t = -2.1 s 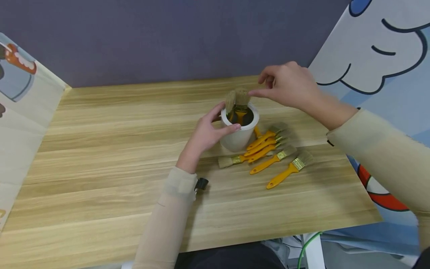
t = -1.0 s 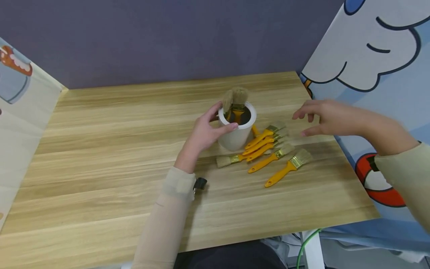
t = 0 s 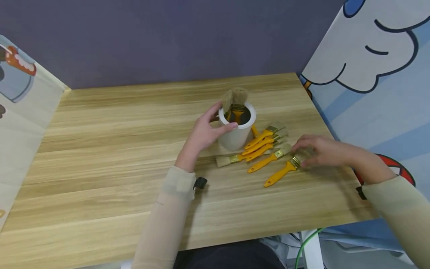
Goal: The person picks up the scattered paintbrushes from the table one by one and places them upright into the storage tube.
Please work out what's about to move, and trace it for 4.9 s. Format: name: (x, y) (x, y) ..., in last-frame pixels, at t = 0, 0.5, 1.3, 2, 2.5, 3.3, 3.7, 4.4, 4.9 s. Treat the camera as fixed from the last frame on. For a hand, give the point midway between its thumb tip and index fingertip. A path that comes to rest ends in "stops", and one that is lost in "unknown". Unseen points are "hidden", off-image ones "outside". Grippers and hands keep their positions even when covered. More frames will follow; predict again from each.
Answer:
wide yellow-handled paintbrush: (289, 167) (289, 167) (289, 167) (287, 164) (289, 157) (279, 122) (270, 115) (259, 114) (259, 105)
right hand: (298, 161) (298, 167) (299, 167) (300, 165) (301, 157) (294, 120) (278, 112) (262, 113) (260, 99)

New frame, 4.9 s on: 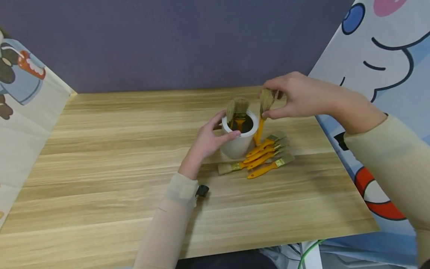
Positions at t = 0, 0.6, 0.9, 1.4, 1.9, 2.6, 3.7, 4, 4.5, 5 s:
wide yellow-handled paintbrush: (263, 114) (259, 95) (256, 95) (250, 110) (252, 114) (246, 118) stops
right hand: (264, 108) (262, 88) (259, 88) (251, 107) (251, 117) (269, 102) (296, 154) (291, 158) (285, 153) (282, 154)

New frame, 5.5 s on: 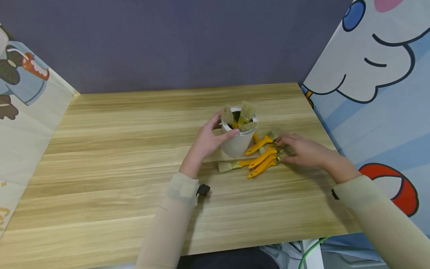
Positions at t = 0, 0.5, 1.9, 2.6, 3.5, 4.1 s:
narrow yellow-handled paintbrush: (269, 152) (269, 153) (268, 153) (267, 153) (283, 145) hidden
right hand: (281, 154) (281, 155) (278, 156) (276, 156) (292, 145) unknown

